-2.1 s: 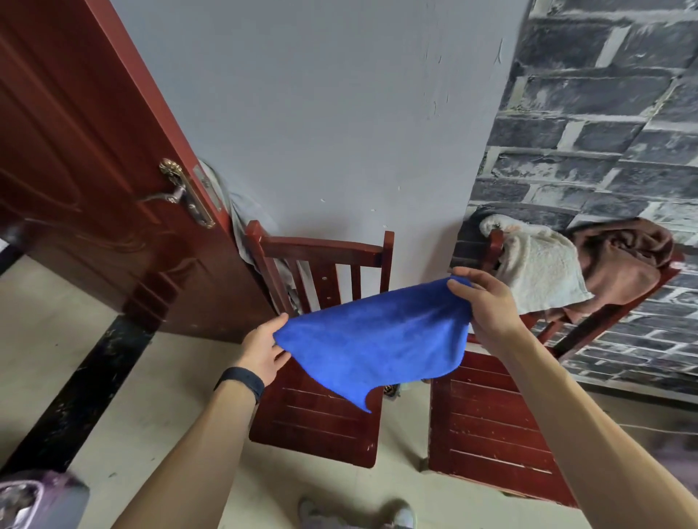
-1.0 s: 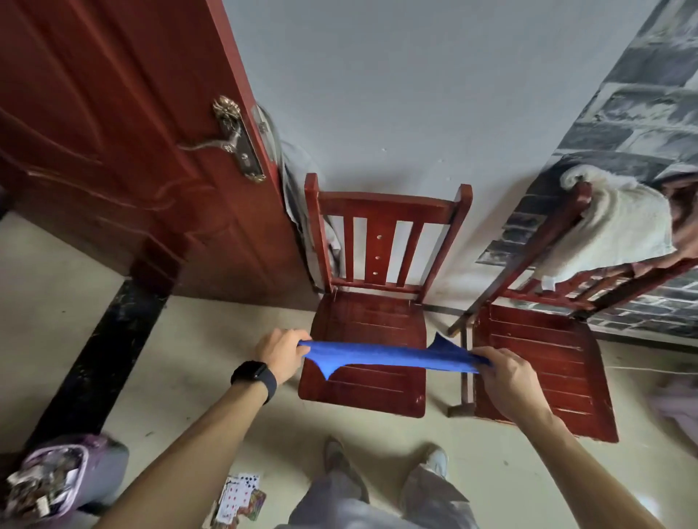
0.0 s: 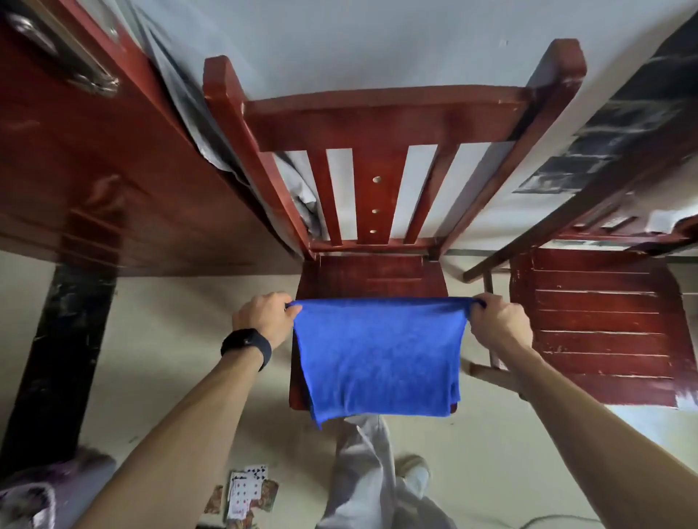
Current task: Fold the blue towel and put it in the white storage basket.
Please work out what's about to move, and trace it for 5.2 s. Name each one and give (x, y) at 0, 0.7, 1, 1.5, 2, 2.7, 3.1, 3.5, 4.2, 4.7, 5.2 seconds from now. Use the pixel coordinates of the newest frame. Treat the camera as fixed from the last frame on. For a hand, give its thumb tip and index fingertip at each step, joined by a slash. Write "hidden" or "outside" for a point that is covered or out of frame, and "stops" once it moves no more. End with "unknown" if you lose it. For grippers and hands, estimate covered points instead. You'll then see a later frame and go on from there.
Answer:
blue towel: (378, 356) (378, 321) (378, 317) (378, 313) (380, 309) (381, 312) (407, 403) (431, 498) (455, 490) (443, 480) (424, 478)
left hand: (295, 302)/(286, 313) (317, 383)/(302, 382) (314, 388)/(310, 395) (292, 330)/(292, 331) (321, 365)/(318, 373) (315, 362)/(307, 364) (292, 374)/(290, 369) (311, 455)/(301, 415) (269, 428)/(269, 418) (258, 434)/(276, 431) (256, 414)/(267, 394)
right hand: (478, 305)/(468, 305) (439, 394)/(452, 397) (439, 393)/(445, 394) (471, 322)/(474, 315) (446, 361)/(452, 358) (461, 361)/(468, 362) (537, 388)/(541, 392) (588, 500)/(594, 463) (660, 498)/(678, 506) (632, 503)/(654, 517) (622, 484)/(617, 482)

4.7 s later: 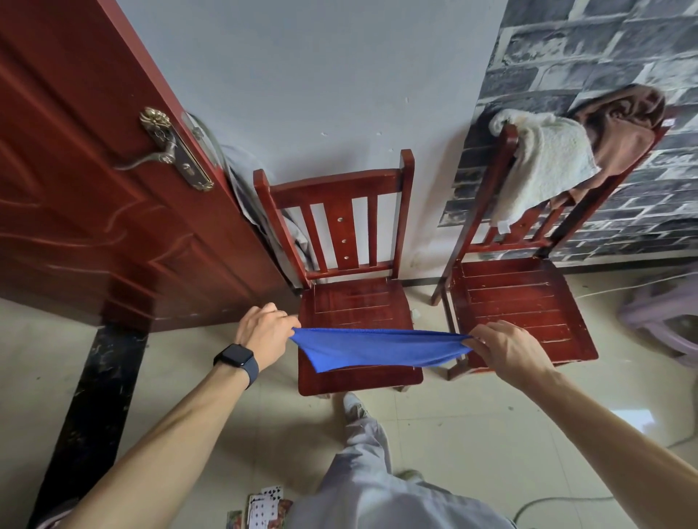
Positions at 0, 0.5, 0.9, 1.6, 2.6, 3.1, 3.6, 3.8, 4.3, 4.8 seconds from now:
blue towel: (378, 347) (372, 354) (359, 354) (347, 264) (357, 338) (360, 337) (361, 339) (361, 336) (361, 341) (371, 330)
left hand: (283, 340)/(293, 334) (282, 331)/(287, 326) (275, 340)/(279, 336) (265, 276)/(272, 272) (306, 348)/(306, 345) (310, 320)/(309, 323) (309, 317)/(306, 320) (315, 320)/(306, 313) (341, 346)/(330, 325) (366, 313)/(382, 296)
right hand: (470, 344)/(478, 346) (469, 341)/(467, 340) (452, 351)/(460, 348) (429, 274)/(428, 265) (414, 342)/(419, 345) (407, 311)/(408, 314) (409, 313)/(412, 316) (402, 316)/(412, 311) (381, 338)/(390, 319) (376, 380)/(395, 367)

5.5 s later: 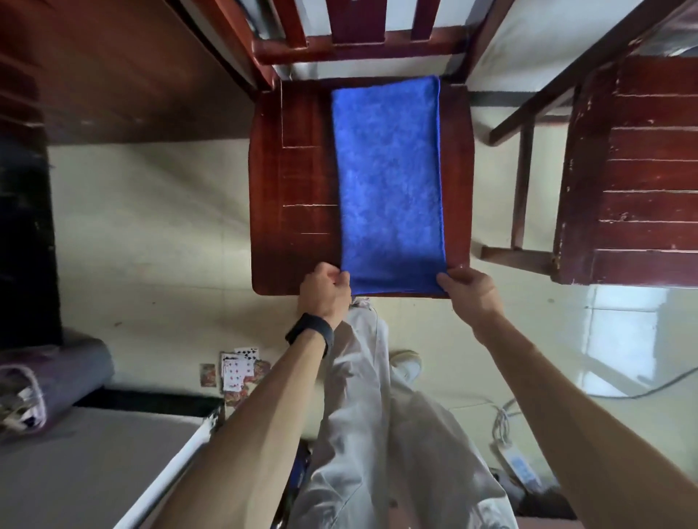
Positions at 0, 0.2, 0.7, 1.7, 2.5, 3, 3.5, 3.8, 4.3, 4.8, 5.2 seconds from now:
blue towel: (390, 188) (388, 195) (383, 262) (384, 209) (384, 206) (380, 209) (382, 210) (384, 212) (424, 231) outside hidden
left hand: (342, 271)/(339, 276) (339, 276)/(333, 281) (326, 351)/(340, 341) (340, 161)/(337, 164) (342, 166)/(332, 159) (363, 218)/(350, 176) (341, 195)/(327, 189) (343, 200)/(334, 197) (368, 202)/(377, 180) unknown
right hand: (439, 275)/(442, 275) (434, 283)/(439, 284) (443, 355)/(439, 351) (433, 160)/(435, 179) (439, 158)/(455, 172) (394, 207)/(411, 172) (423, 198)/(441, 196) (419, 203)/(427, 199) (489, 234)/(488, 206) unknown

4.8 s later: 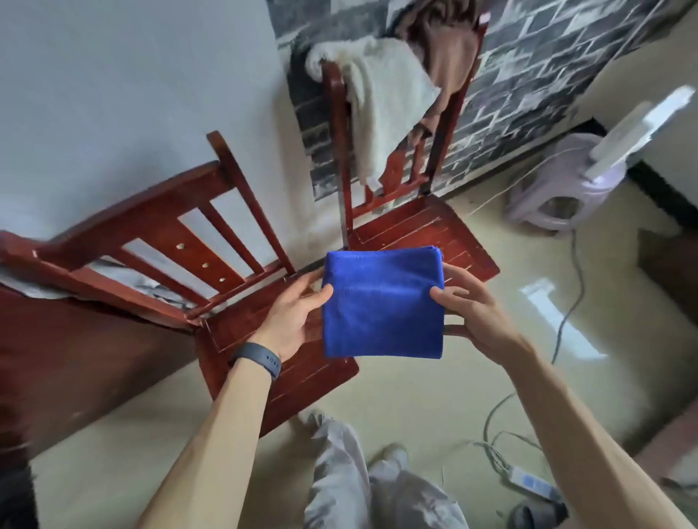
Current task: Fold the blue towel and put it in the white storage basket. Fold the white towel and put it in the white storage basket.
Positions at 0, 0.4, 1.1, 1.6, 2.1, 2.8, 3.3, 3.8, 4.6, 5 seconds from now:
blue towel: (384, 303) outside outside outside outside outside outside outside outside outside
left hand: (334, 288)/(335, 269) (616, 195)/(631, 170) outside outside outside outside outside outside outside outside
right hand: (431, 291)/(428, 268) outside outside outside outside outside outside outside outside outside

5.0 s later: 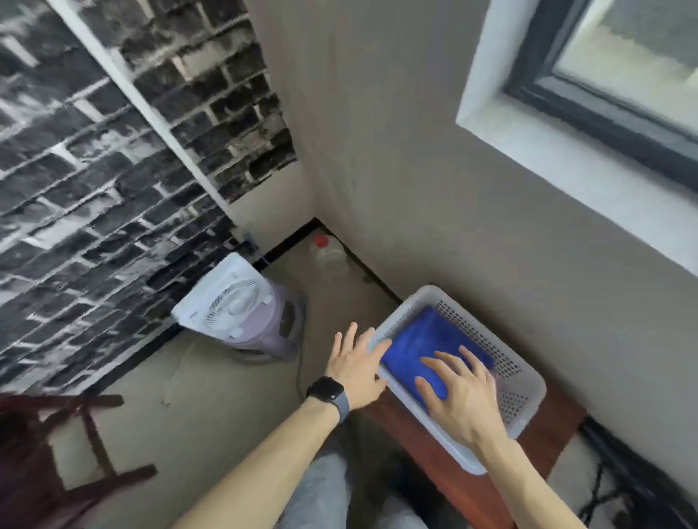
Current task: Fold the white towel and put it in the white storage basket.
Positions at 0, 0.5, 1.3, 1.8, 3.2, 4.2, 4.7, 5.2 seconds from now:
left hand: (385, 376)/(388, 335) outside outside outside outside unknown
right hand: (419, 379)/(421, 366) outside outside outside outside unknown

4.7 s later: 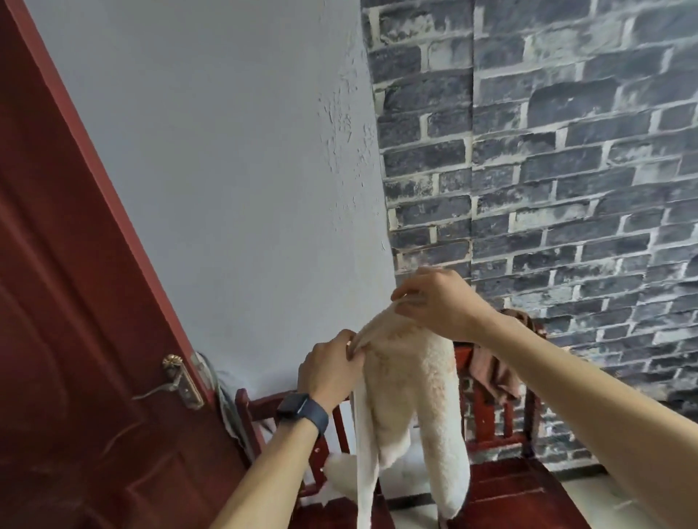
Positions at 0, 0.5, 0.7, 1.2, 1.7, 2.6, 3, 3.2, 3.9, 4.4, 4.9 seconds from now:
white towel with orange pattern: (406, 393) (433, 426) (455, 449) (472, 496) (432, 450) (339, 481) outside outside outside outside outside
left hand: (362, 343)/(357, 343) (412, 393)/(412, 407) (429, 396)/(443, 392) (424, 427)/(432, 425) (352, 396)/(355, 408) (261, 465)/(271, 449) outside outside (278, 524)/(268, 518) outside outside
right hand: (396, 302)/(392, 296) (454, 355)/(455, 352) (481, 405)/(495, 392) (536, 483)/(530, 502) (499, 411)/(496, 424) (410, 424)/(406, 413) (401, 517)/(405, 515) outside (376, 509)/(383, 495) outside outside

